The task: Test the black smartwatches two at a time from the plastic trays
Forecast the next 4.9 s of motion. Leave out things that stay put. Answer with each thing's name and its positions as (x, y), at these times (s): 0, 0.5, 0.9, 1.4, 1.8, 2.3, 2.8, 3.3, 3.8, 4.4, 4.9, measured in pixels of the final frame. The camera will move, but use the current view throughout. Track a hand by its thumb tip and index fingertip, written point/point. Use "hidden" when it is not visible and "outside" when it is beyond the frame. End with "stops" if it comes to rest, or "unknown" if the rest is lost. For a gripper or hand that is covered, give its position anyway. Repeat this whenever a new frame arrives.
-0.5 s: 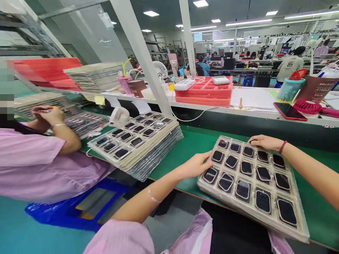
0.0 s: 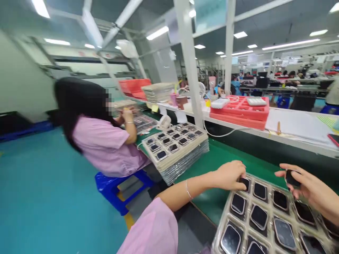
black smartwatch: (244, 183) (271, 172) (266, 174) (262, 176) (262, 172) (261, 175) (258, 177) (261, 178) stops
black smartwatch: (293, 179) (290, 179) (287, 179) (289, 178) (290, 179) (289, 184) (287, 182) (289, 182) (289, 181) (286, 180) (290, 182)
left hand: (246, 191)/(245, 183) (274, 171)/(278, 164) (272, 171)/(274, 166) (271, 174)/(273, 170) (272, 178)/(273, 169) (275, 177)/(275, 172) (275, 177)/(274, 173) (275, 173)/(274, 172) (271, 176)/(273, 170) (270, 180)/(273, 167) (274, 176)/(274, 169)

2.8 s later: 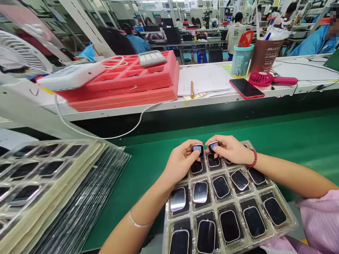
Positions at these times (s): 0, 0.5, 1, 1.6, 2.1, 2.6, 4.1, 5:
black smartwatch: (197, 150) (200, 148) (201, 146) (200, 145) (201, 146) (201, 145) (199, 128) (199, 134)
black smartwatch: (214, 147) (215, 146) (215, 144) (213, 145) (215, 146) (214, 145) (214, 139) (212, 139)
left hand: (202, 151)/(202, 145) (200, 147)/(202, 144) (199, 151)/(201, 142) (200, 156)/(199, 139) (201, 151)/(201, 140) (200, 154)/(202, 142) (203, 149)/(203, 133) (200, 152)/(201, 135)
right hand: (212, 149)/(205, 147) (211, 144)/(207, 145) (213, 146)/(207, 141) (214, 155)/(204, 141) (212, 149)/(206, 142) (213, 152)/(205, 142) (216, 148)/(207, 134) (217, 149)/(206, 135)

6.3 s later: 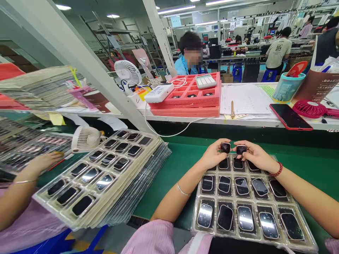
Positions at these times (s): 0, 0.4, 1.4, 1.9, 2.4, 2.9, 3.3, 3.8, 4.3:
left hand: (228, 155)/(231, 142) (228, 154)/(230, 142) (228, 156)/(230, 144) (225, 158)/(230, 143) (231, 157)/(231, 145) (232, 156)/(233, 144) (231, 155)/(232, 149) (229, 146)/(230, 149) (230, 151)/(233, 145)
right hand: (242, 155)/(234, 145) (242, 156)/(234, 146) (243, 156)/(235, 145) (245, 158)/(235, 144) (241, 154)/(235, 145) (243, 153)/(238, 145) (242, 153)/(235, 145) (242, 152)/(238, 153) (242, 153)/(237, 151)

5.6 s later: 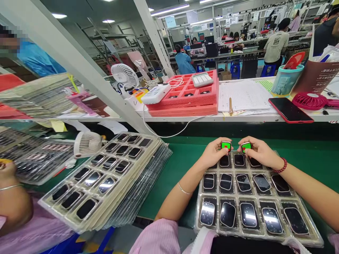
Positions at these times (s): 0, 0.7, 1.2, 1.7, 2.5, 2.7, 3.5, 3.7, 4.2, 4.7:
left hand: (231, 149)/(231, 143) (232, 152)/(231, 142) (231, 152)/(230, 135) (231, 150)/(229, 140) (229, 152)/(228, 135) (230, 152)/(227, 134) (233, 153)/(232, 140) (231, 152)/(233, 141) (232, 151)/(231, 137) (231, 150)/(233, 142)
right hand: (243, 150)/(239, 146) (244, 153)/(237, 145) (242, 153)/(237, 144) (242, 153)/(236, 144) (242, 154)/(235, 139) (243, 152)/(238, 134) (241, 151)/(238, 140) (241, 151)/(238, 143) stops

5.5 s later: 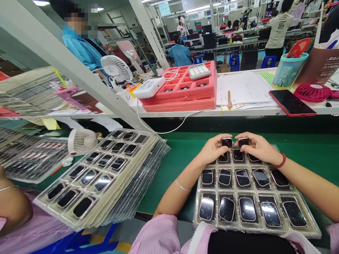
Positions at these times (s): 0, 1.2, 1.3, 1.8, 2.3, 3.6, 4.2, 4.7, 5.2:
black smartwatch: (227, 143) (272, 253) (267, 234) (232, 140) (225, 140) hidden (225, 140) (224, 137) (229, 139)
black smartwatch: (244, 143) (243, 142) (248, 139) (325, 245) (246, 134) hidden (244, 138) (242, 139) (240, 141)
right hand: (241, 147)/(236, 141) (246, 136)/(237, 132) (253, 132)/(240, 130) unknown

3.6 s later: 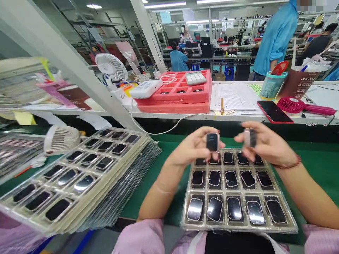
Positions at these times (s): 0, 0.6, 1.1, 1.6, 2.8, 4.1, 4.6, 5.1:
black smartwatch: hidden (216, 143) (216, 140) (220, 142) (218, 141) (128, 138) hidden hidden
black smartwatch: hidden (233, 142) (231, 142) (228, 144) (229, 141) (219, 148) (210, 154) (202, 160)
black smartwatch: (214, 159) (214, 159) (214, 159) (214, 159) (214, 159) (214, 159) (214, 159) (216, 140)
black smartwatch: (228, 157) (228, 157) (228, 157) (228, 157) (228, 157) (228, 157) (229, 159) (234, 140)

